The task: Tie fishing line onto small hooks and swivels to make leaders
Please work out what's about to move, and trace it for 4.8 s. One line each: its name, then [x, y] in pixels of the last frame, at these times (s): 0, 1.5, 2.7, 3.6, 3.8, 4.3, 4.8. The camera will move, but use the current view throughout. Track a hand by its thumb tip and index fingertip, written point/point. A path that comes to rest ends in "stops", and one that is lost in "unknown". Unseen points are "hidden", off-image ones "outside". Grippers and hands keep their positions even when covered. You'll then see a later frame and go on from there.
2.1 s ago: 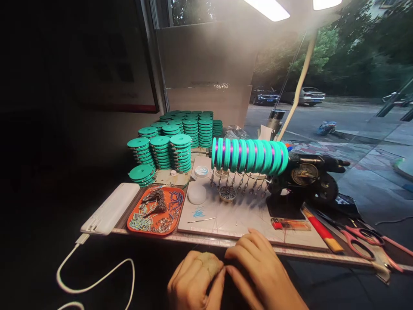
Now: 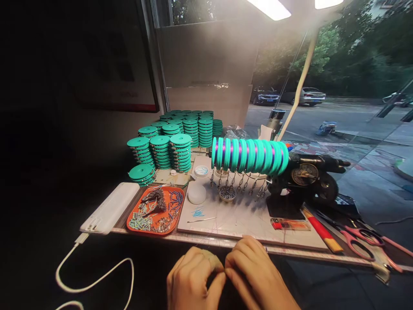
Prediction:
thin pink fishing line with blue sleeve: [225, 270] hidden [208, 263] [210, 244] [204, 239] [202, 234] [206, 235]
left hand: [216, 269]/[220, 280] [167, 223]/[170, 227] [199, 261]/[188, 245] [202, 262]/[210, 247] [196, 264]/[203, 247] [192, 263]/[196, 233] [185, 262]/[195, 233]

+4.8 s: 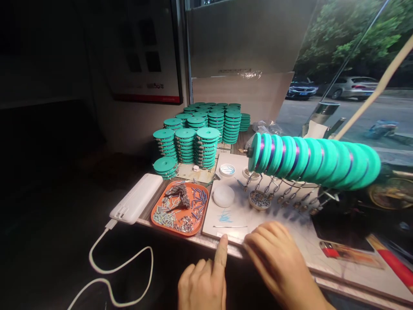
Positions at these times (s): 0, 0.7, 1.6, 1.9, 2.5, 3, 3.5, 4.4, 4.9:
thin pink fishing line with blue sleeve: [236, 242] [252, 246] [257, 242] [292, 259] [295, 254] [297, 256] [302, 254] [299, 260] [296, 270]
left hand: [209, 266]/[222, 237] [211, 261]/[223, 234] [218, 260]/[225, 229] [299, 267]/[287, 260] [292, 249]/[286, 249] [306, 261]/[292, 262] [311, 270]/[291, 241] [308, 275]/[304, 282] [312, 291]/[304, 303]
right hand: [250, 242]/[246, 251] [291, 252]/[279, 258] [296, 252]/[285, 258] [301, 259]/[302, 270] [307, 255]/[305, 262] [305, 260]/[308, 275] [312, 262]/[315, 277] [325, 270]/[317, 261] [305, 279]/[299, 282]

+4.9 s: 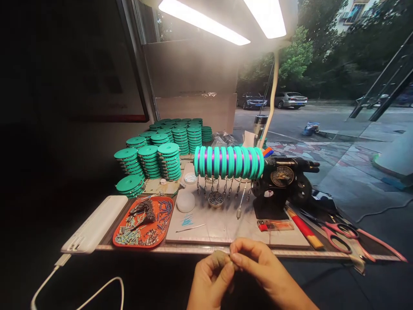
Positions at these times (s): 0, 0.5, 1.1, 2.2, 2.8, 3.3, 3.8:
thin pink fishing line with blue sleeve: [231, 252] [232, 258] [234, 259] [244, 274] [240, 266] [255, 255] [243, 265]
left hand: [237, 263]/[238, 277] [236, 267]/[240, 279] [236, 267]/[239, 278] [252, 281]/[252, 295] [244, 270]/[245, 280] [245, 266]/[242, 273] [245, 270]/[246, 281]
right hand: [233, 256]/[234, 261] [233, 260]/[234, 264] [234, 258]/[234, 262] [248, 274]/[246, 274] [240, 260]/[240, 267] [280, 259]/[274, 255] [246, 262]/[245, 267]

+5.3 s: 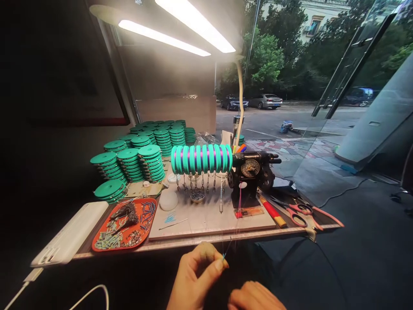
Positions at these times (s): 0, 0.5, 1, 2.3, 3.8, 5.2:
thin pink fishing line with blue sleeve: [228, 248] [208, 244] [212, 243] [198, 240] [238, 244] [226, 245]
left hand: [230, 260]/[226, 269] [206, 246]/[206, 255] [211, 247]/[216, 258] [209, 236]/[211, 245] [240, 254]/[233, 258] [230, 253]/[225, 257]

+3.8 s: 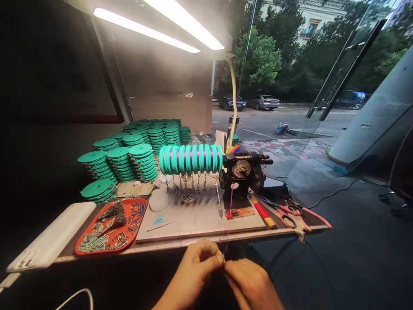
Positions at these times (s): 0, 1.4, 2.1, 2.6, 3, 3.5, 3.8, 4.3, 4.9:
thin pink fishing line with blue sleeve: [226, 248] [213, 249] [186, 241] [196, 249] [175, 238] [187, 248] [189, 247] [191, 256] [191, 250]
left hand: [226, 258]/[220, 263] [216, 258]/[211, 262] [190, 266]/[202, 250] [196, 257]/[191, 260] [181, 259]/[193, 246] [189, 249]/[181, 254] [192, 251]/[182, 255] [189, 257]/[197, 260] [192, 256]/[187, 260]
right hand: [229, 270]/[226, 284] [219, 280]/[211, 278] [178, 238]/[179, 245] [198, 284]/[196, 281] [166, 233]/[170, 243] [187, 281]/[186, 273] [191, 273]/[189, 264] [183, 300]/outside [192, 279]/[190, 273]

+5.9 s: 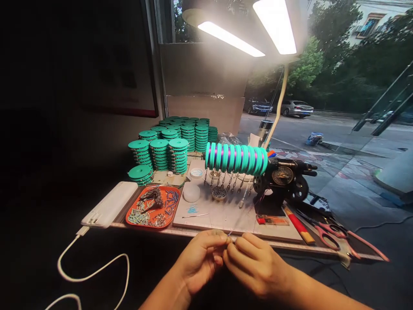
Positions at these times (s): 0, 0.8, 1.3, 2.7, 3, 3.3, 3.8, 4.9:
thin pink fishing line with blue sleeve: [229, 236] [227, 235] [210, 220] [217, 229] [218, 228] [235, 243] [245, 247] [243, 249]
left hand: [233, 239]/[225, 244] [229, 238]/[222, 244] [212, 236]/[223, 232] [216, 244]/[229, 236] [227, 245]/[230, 249] [238, 248]/[232, 248] [247, 252]/[243, 263] [244, 251]/[235, 257]
right hand: [230, 265]/[228, 268] [233, 258]/[226, 255] [210, 215]/[214, 220] [213, 225]/[217, 231] [217, 225]/[212, 224] [240, 266]/[232, 263] [246, 276]/[249, 288] [243, 249]/[241, 247]

